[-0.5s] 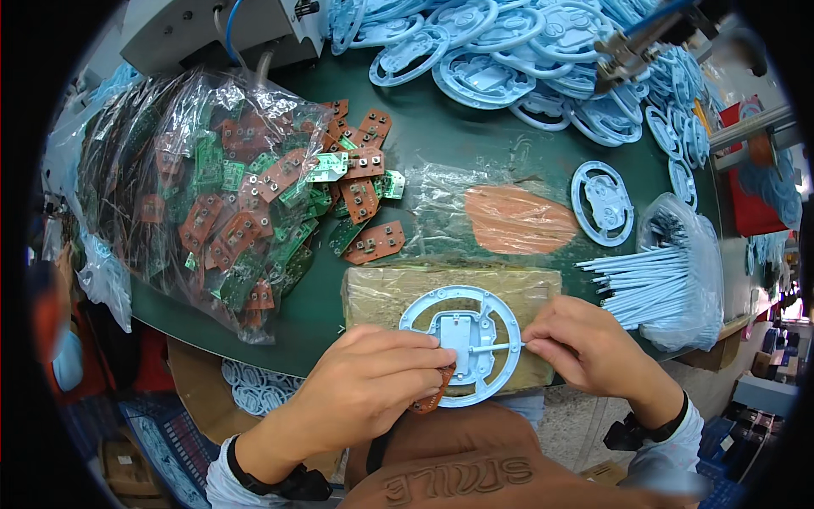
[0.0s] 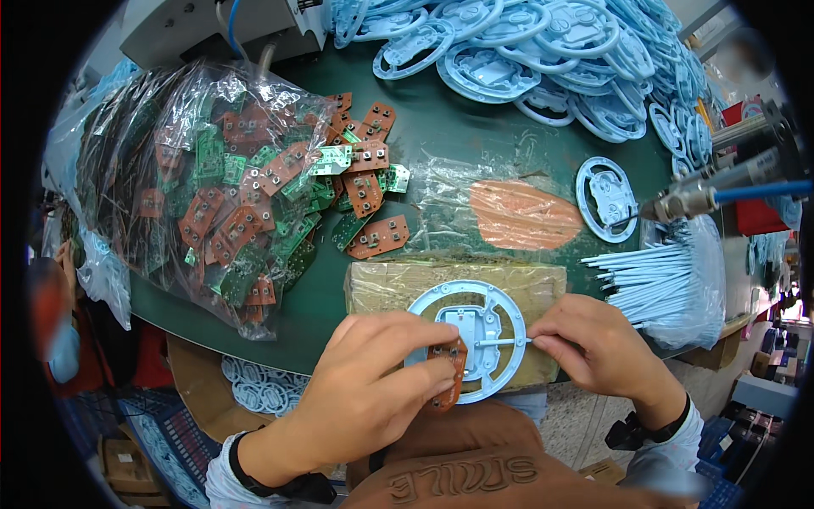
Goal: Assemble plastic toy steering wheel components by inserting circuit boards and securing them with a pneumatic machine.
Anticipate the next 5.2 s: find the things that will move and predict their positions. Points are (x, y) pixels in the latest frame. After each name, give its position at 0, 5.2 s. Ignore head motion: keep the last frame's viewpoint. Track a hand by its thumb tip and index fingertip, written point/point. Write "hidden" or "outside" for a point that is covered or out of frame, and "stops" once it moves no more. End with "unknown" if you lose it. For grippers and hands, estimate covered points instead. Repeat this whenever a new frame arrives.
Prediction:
blue steering wheel base: (467, 341) (479, 328)
brown circuit board: (445, 372) (451, 340)
thin blue plastic rod: (515, 341) (550, 328)
pneumatic screwdriver: (738, 176) outside
left hand: (440, 389)/(455, 368) (467, 397)/(469, 337)

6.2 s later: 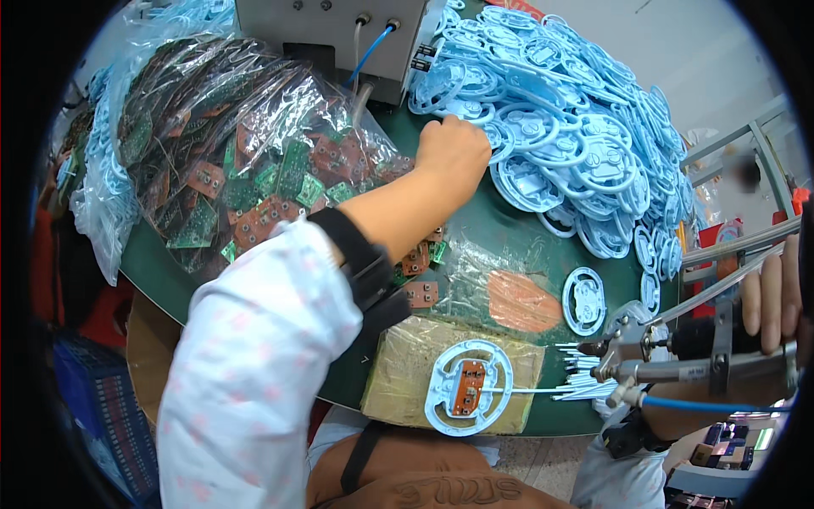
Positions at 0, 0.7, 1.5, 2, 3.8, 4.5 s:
blue steering wheel base: (469, 387) (469, 387) (489, 388) (493, 402) (487, 385) (478, 379)
blue steering wheel cover: (481, 137) (604, 373) (502, 404) (508, 417) (485, 397) (466, 390)
pneumatic screwdriver: (700, 350) (717, 292) (726, 236) (726, 236) (670, 406) (549, 470)
left hand: (461, 159)/(461, 154) (565, 386)/(572, 359) (479, 383)/(495, 363) (477, 407)/(495, 384) (442, 409)/(494, 347) (457, 418)/(501, 350)

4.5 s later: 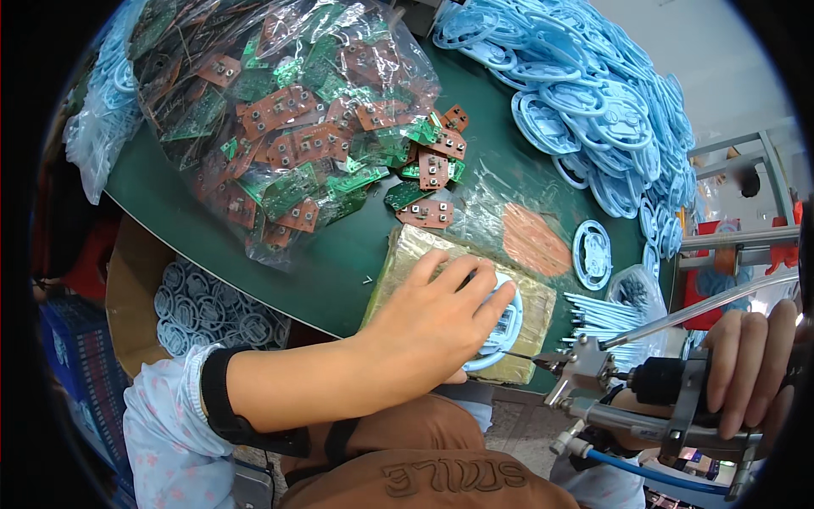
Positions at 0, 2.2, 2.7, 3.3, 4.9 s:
blue steering wheel base: (483, 323) (486, 314) (466, 302) (451, 304) (464, 321)
blue steering wheel cover: (483, 327) (490, 318) (468, 306) (451, 310) (467, 329)
pneumatic screwdriver: (661, 388) (604, 421) (635, 363) (653, 319) (649, 335)
left hand: (457, 369)/(513, 290) (456, 359)/(520, 280) (452, 360)/(514, 284) (447, 360)/(490, 329) (441, 351)/(476, 260)

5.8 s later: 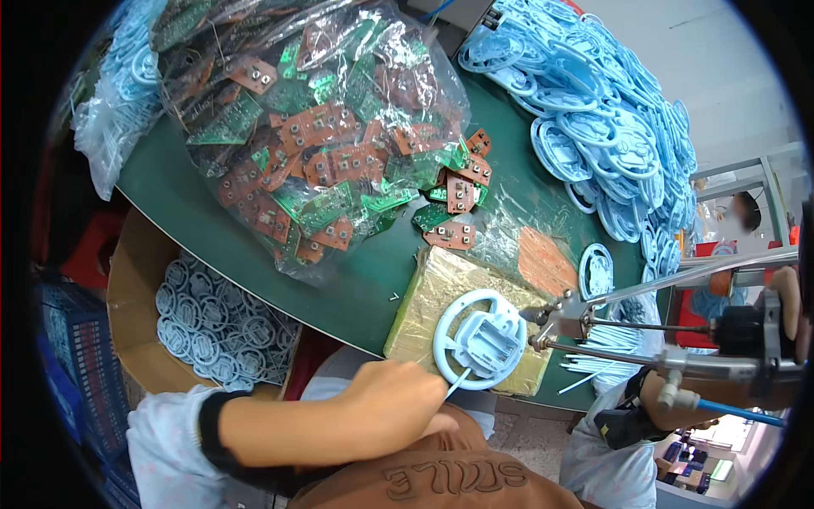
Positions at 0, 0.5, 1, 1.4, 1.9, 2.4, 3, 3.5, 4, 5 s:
pneumatic screwdriver: (701, 321) (714, 312) (712, 283) (712, 209) stops
brown circuit board: (460, 195) (446, 199) (431, 204) (436, 254) (463, 305) (445, 338) (519, 361) (516, 358) (502, 360) (508, 346)
blue steering wheel base: hidden hidden hidden hidden (656, 254) (525, 345) (524, 340) (518, 341) (501, 345) (498, 348)
thin blue plastic rod: (580, 380) (580, 380) (580, 380) (580, 380) (580, 380) (577, 380) (574, 380) (582, 375) (542, 378) (552, 368)
left hand: (450, 429)/(411, 410) (446, 230)/(440, 214) (405, 189)/(411, 185) (395, 255)/(403, 231) (439, 313)/(439, 298) (428, 323)/(428, 313) (478, 346)/(514, 337) (479, 365)/(509, 353) (469, 370)/(485, 361) (476, 367)/(497, 352)

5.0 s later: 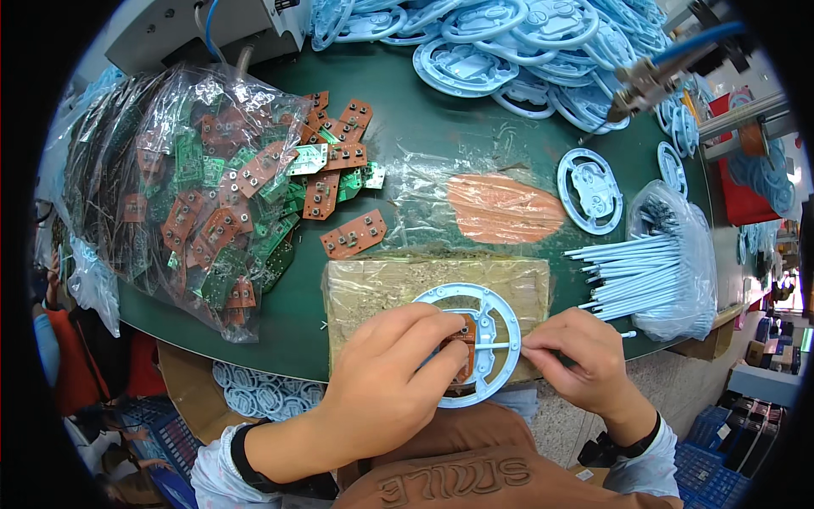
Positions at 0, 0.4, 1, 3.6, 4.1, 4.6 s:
pneumatic screwdriver: (674, 61) (674, 61) (749, 95) hidden outside outside
brown circuit board: (460, 347) (467, 340) (469, 338) (459, 331) stops
thin blue plastic rod: (557, 341) (559, 339) (550, 322) stops
left hand: (449, 369)/(460, 351) (458, 379)/(469, 349) (459, 383)/(495, 347) (461, 401)/(453, 335) (460, 396)/(456, 334) (462, 393)/(460, 332)

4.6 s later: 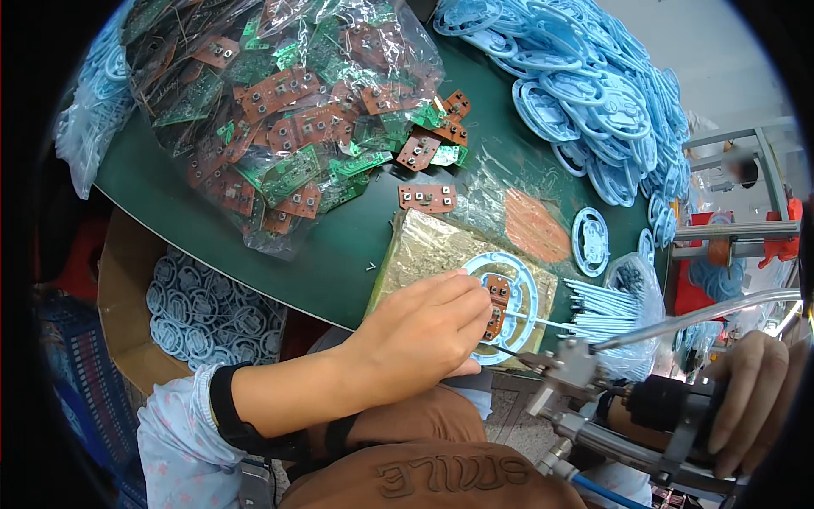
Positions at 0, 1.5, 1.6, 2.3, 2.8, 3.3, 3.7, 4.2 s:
pneumatic screwdriver: (655, 410) (733, 242) (741, 227) stops
blue steering wheel base: (496, 308) (502, 303) (502, 303) (502, 303) (503, 312) (516, 331) (511, 307) (540, 297)
thin blue plastic rod: (547, 322) (547, 322) (547, 322) hidden hidden hidden (595, 257) (567, 364)
blue steering wheel cover: hidden (533, 58) (544, 114) (585, 299) (514, 320) (521, 332) (500, 301) (519, 305)
left hand: (466, 370)/(486, 311) (504, 27)/(498, 27) (522, 83)/(513, 88) (525, 375)/(568, 344) (474, 316)/(481, 287) (496, 342)/(504, 310) (475, 332)/(473, 273) (456, 304)/(495, 243)

